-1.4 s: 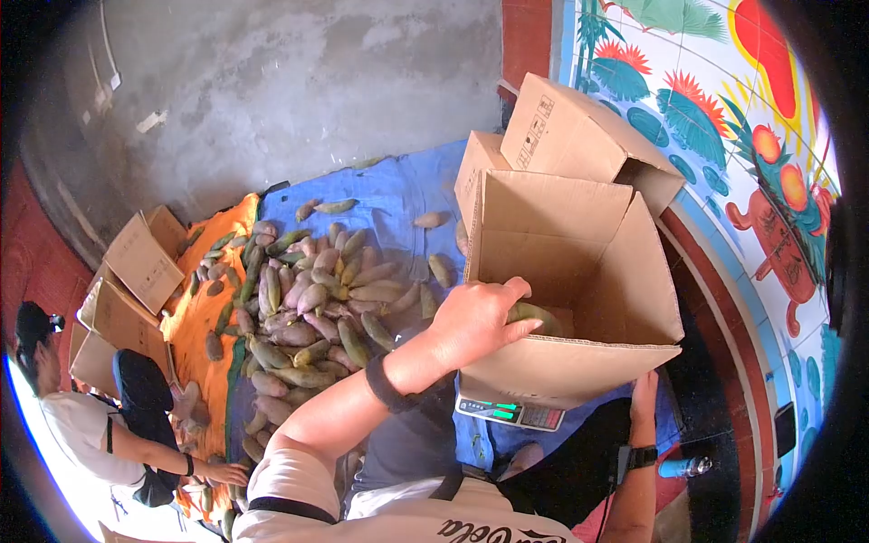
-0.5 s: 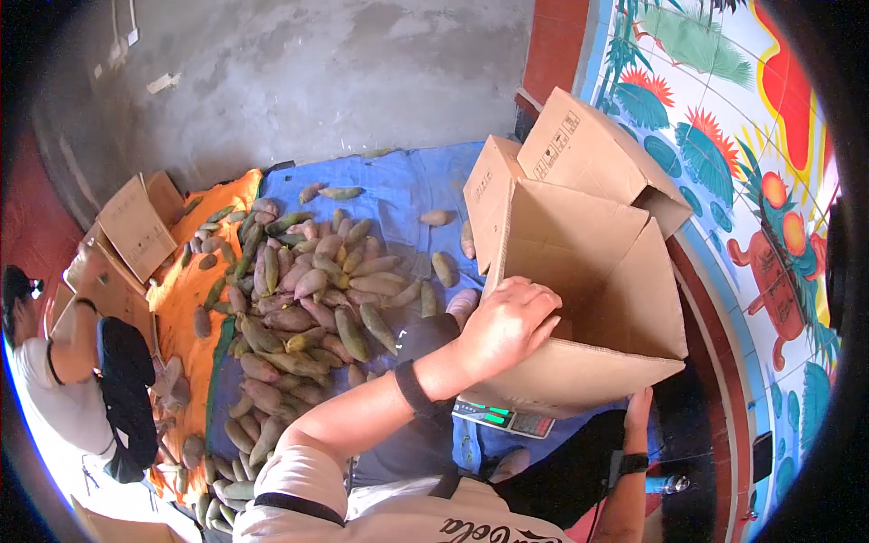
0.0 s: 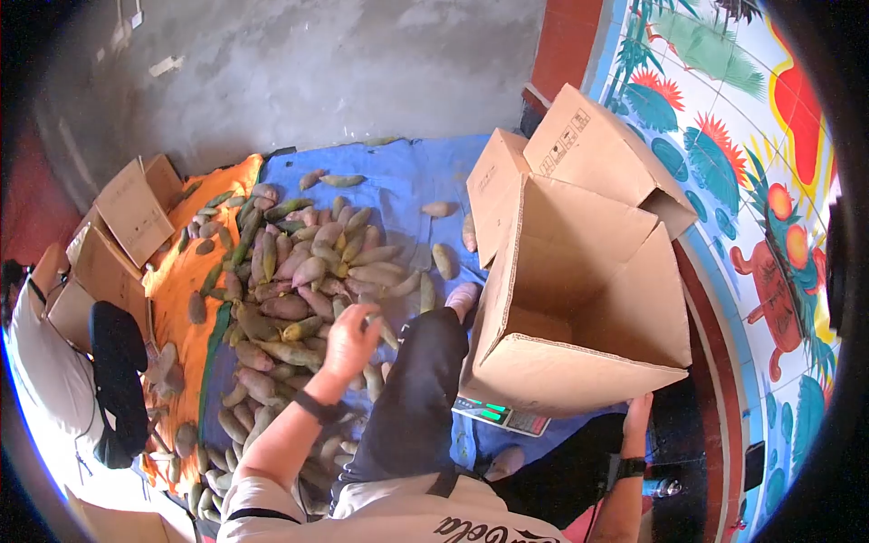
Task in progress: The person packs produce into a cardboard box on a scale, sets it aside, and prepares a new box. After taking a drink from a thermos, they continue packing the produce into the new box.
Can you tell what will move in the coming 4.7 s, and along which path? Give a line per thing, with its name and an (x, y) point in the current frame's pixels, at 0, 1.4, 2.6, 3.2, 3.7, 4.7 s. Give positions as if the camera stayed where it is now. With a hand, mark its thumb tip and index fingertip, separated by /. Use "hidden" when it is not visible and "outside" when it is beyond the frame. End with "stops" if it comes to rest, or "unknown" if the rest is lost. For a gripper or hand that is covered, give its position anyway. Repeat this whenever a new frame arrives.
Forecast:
purple-green oblong fruit: hidden hidden (332, 415) (327, 415) (471, 289) hidden
left hand: (377, 324)/(374, 312) (318, 440)/(313, 427) (321, 427)/(317, 417) (319, 414)/(307, 394) (457, 328)/(438, 276) (368, 349)/(367, 336)

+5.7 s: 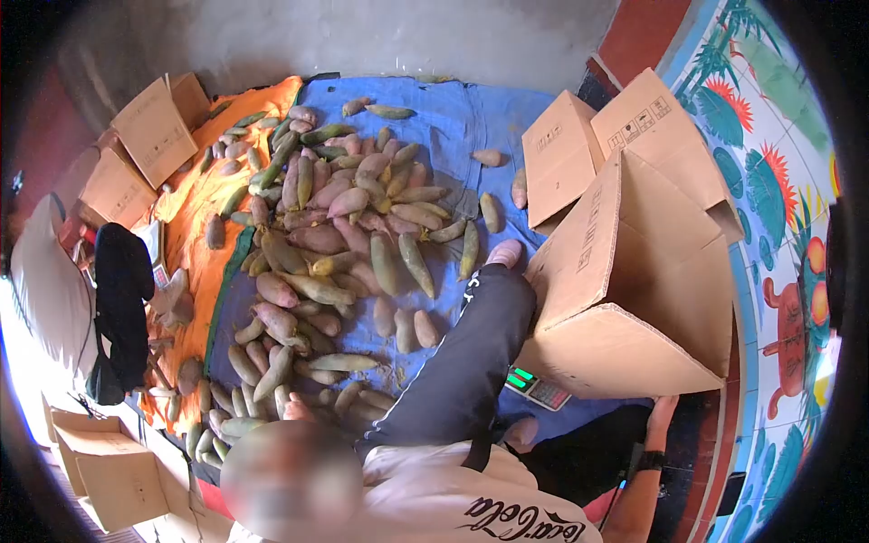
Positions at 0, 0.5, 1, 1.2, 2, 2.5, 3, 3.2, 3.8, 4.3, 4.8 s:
brownish-green oblong fruit: hidden (354, 311) (648, 301) hidden hidden hidden hidden hidden hidden hidden hidden
long green fruit with a yellowish end: hidden hidden hidden hidden hidden (286, 410) (286, 410) (286, 410) (334, 337) (524, 206) hidden
left hand: (304, 411)/(293, 397) (352, 312)/(332, 293) (638, 318)/(656, 276) (624, 316)/(642, 286) (300, 415)/(286, 410) (287, 447)/(276, 423) (268, 420)/(266, 416) (261, 406)/(258, 406) (299, 330)/(299, 329) (426, 197)/(448, 198) (628, 279)/(637, 262)

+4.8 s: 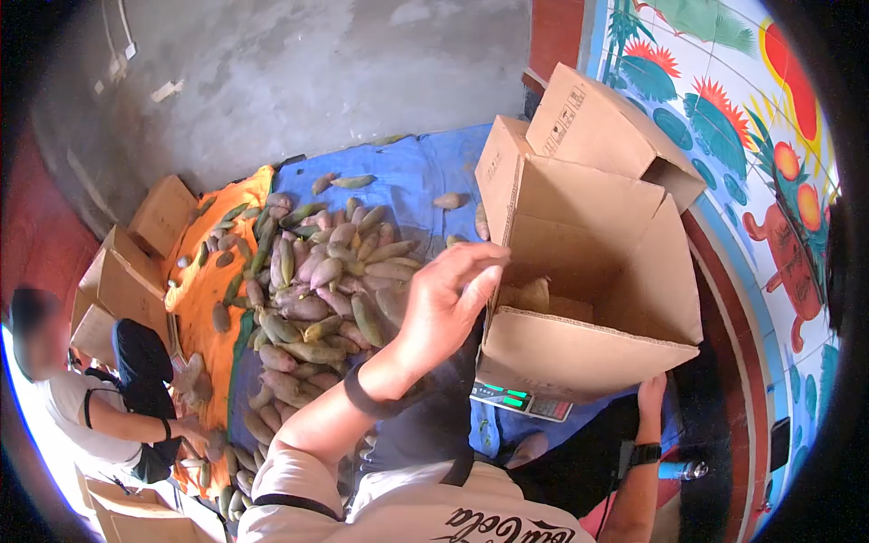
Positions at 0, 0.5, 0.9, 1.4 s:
left hand: (491, 275)/(499, 257) outside unknown

